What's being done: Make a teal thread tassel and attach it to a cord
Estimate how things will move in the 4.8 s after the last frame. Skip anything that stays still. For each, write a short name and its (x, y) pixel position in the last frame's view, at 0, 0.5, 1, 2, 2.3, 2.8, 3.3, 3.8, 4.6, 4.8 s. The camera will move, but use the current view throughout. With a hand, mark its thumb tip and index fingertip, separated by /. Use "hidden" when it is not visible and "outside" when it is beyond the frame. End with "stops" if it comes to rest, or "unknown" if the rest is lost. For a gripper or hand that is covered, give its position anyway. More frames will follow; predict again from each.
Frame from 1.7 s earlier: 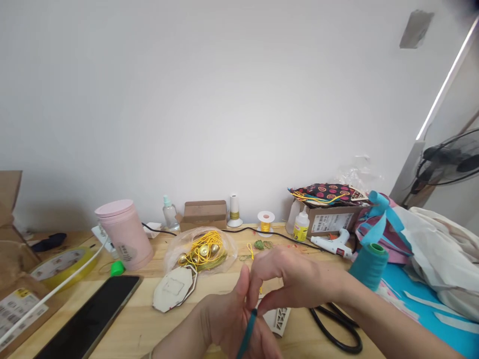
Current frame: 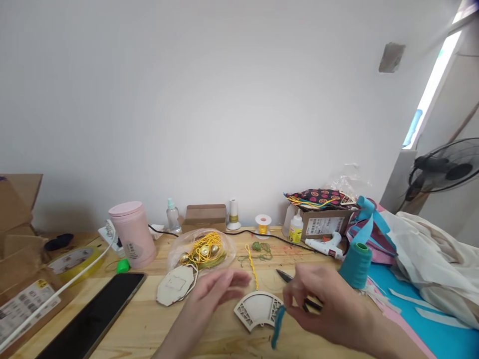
teal thread bundle: (278, 325) (265, 297) (270, 291) (256, 281) (257, 279) (253, 273) (251, 273) (254, 273) (230, 272) (234, 275)
left hand: (235, 273)/(250, 279) (272, 274)/(277, 297) (275, 281)/(267, 305) (257, 261)/(265, 259) (256, 262)/(261, 263) (245, 259)/(248, 258) (246, 261)/(247, 260) (250, 261)/(252, 261) (229, 254)/(231, 250) (232, 256)/(236, 252)
right hand: (295, 305)/(298, 313) (278, 281)/(279, 275) (278, 286)/(278, 282) (255, 272)/(251, 285) (258, 281)/(263, 296) (259, 278)/(253, 271) (256, 286)/(254, 272) (253, 281)/(256, 277) (290, 238)/(294, 258) (281, 265)/(283, 270)

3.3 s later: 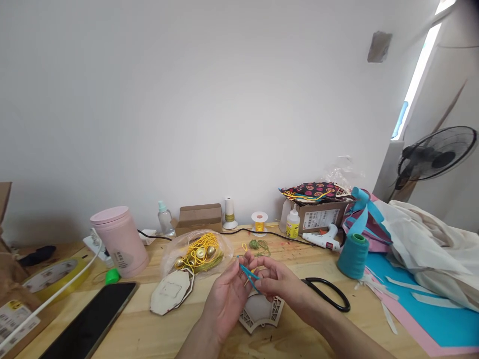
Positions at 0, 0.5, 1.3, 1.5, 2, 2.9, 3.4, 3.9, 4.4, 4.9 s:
teal thread bundle: (249, 273) (251, 273) (227, 273) (230, 276) (234, 279) (240, 288) (237, 284) (244, 291) stops
left hand: (242, 261)/(244, 259) (246, 261)/(249, 261) (224, 255)/(227, 251) (228, 256)/(232, 252) (237, 261)/(241, 259) (247, 266)/(248, 267) (243, 263)/(246, 261) (250, 270)/(254, 272) stops
right hand: (254, 286)/(251, 273) (250, 282)/(254, 277) (286, 234)/(292, 254) (279, 262)/(281, 266) (279, 260)/(277, 262) (276, 272)/(273, 272) (284, 270)/(282, 269) (291, 278)/(283, 268) (308, 290)/(303, 286) (272, 256)/(266, 255)

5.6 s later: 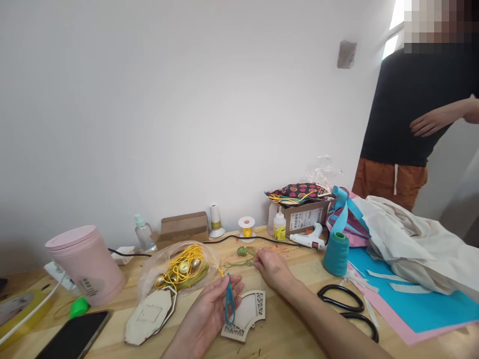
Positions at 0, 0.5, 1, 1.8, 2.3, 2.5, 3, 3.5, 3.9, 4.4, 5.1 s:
teal thread bundle: (229, 301) (229, 302) (230, 302) (228, 291) (230, 291) (228, 293) (229, 297) (227, 296) (230, 302) (232, 303) (236, 299)
thin olive-gold thread: (245, 262) (261, 257) (255, 260) (256, 268) (241, 274) (240, 273) (243, 268) (236, 274) (261, 266) (255, 287) (246, 265)
left hand: (232, 279)/(234, 277) (233, 281)/(236, 280) (234, 280)/(234, 280) (230, 272)/(236, 268) (234, 273)/(242, 271) (234, 274)/(242, 272) (236, 276)/(240, 276) (235, 276)/(240, 271) (238, 279)/(241, 282) (239, 279)/(245, 286) (239, 278)/(245, 283)
right hand: (260, 261)/(257, 266) (279, 238)/(276, 241) (258, 264)/(255, 265) (249, 249)/(250, 254) (238, 265)/(240, 263) (239, 264)/(241, 264) (251, 259)/(248, 260) (236, 275)/(232, 275) (276, 239)/(272, 241) (241, 266)/(232, 275) (249, 264)/(248, 273)

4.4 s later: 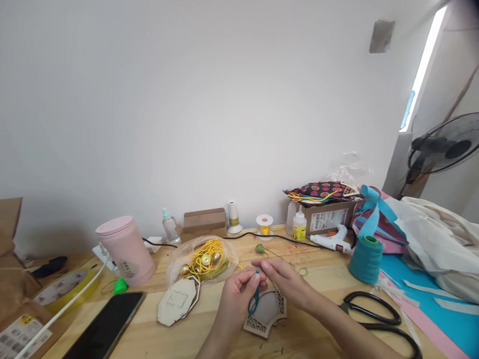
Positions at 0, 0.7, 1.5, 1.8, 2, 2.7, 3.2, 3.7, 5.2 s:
teal thread bundle: (254, 295) (259, 292) (264, 294) (261, 293) (262, 280) (256, 280) (256, 278) (255, 280) (254, 282)
thin olive-gold thread: (278, 282) (268, 261) (266, 264) stops
left hand: (261, 273)/(267, 281) (261, 272)/(267, 278) (266, 275)/(278, 283) (269, 281)/(276, 291) (266, 275)/(271, 289) (266, 273)/(270, 276) (263, 270)/(268, 280) (266, 275)/(270, 274) (262, 275)/(264, 266)
right hand: (263, 260)/(253, 269) (271, 260)/(270, 269) (266, 270)/(265, 279) (267, 269)/(266, 277) (269, 265)/(266, 272) (268, 271)/(262, 272) (271, 269)/(266, 271) (268, 276)/(264, 281) (266, 266)/(268, 288)

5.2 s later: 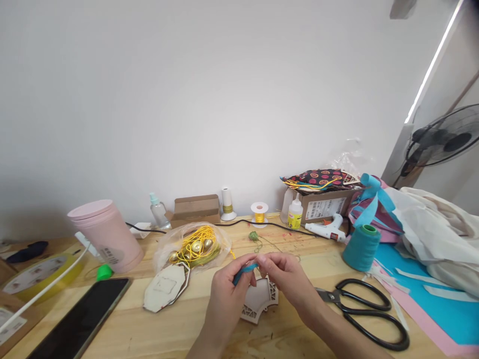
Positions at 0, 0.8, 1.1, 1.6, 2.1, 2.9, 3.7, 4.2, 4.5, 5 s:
teal thread bundle: (244, 271) (245, 271) (245, 271) (245, 279) (245, 279) (260, 284) (253, 288) (259, 292) stops
thin olive-gold thread: (258, 255) (258, 254) (259, 255) (259, 254) (258, 253) (282, 249) (280, 244) (286, 247) (278, 255) (285, 247)
left hand: (253, 265)/(256, 255) (251, 262)/(245, 240) (255, 264)/(254, 247) (263, 266)/(268, 270) (262, 265)/(267, 274) (280, 253)/(278, 268) (267, 247)/(268, 251) (275, 253)/(275, 263) (279, 255)/(277, 270) (270, 250)/(273, 255)
right hand: (258, 255)/(259, 278) (258, 261)/(252, 269) (259, 254)/(261, 267) (261, 252)/(262, 257) (258, 256)/(257, 263) (278, 230)/(273, 237) (289, 233)/(280, 229) (290, 231)/(285, 234) (274, 247)/(275, 259) (288, 230)/(285, 236)

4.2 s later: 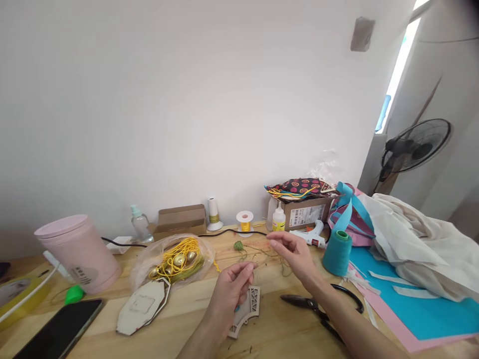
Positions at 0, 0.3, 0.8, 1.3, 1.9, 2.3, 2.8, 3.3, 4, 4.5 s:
teal thread bundle: (237, 306) (237, 306) (237, 305) (244, 300) (253, 293) (258, 289) (252, 282) (246, 276) stops
thin olive-gold thread: (266, 257) (257, 266) (264, 257) (275, 282) (245, 266) (255, 269) (253, 274) (256, 276) (256, 280) (257, 280)
left hand: (254, 265)/(255, 274) (258, 266)/(257, 282) (250, 262)/(254, 266) (274, 289)/(276, 302) (286, 300)/(287, 320) (260, 271)/(264, 284) (250, 262)/(250, 277) (248, 261)/(252, 270) (251, 263)/(251, 269) (250, 264)/(253, 263)
right hand: (269, 242)/(265, 244) (253, 258)/(254, 270) (266, 240)/(265, 247) (259, 254)/(259, 257) (248, 264)/(243, 265) (257, 260)/(251, 266) (252, 267)/(252, 270) stops

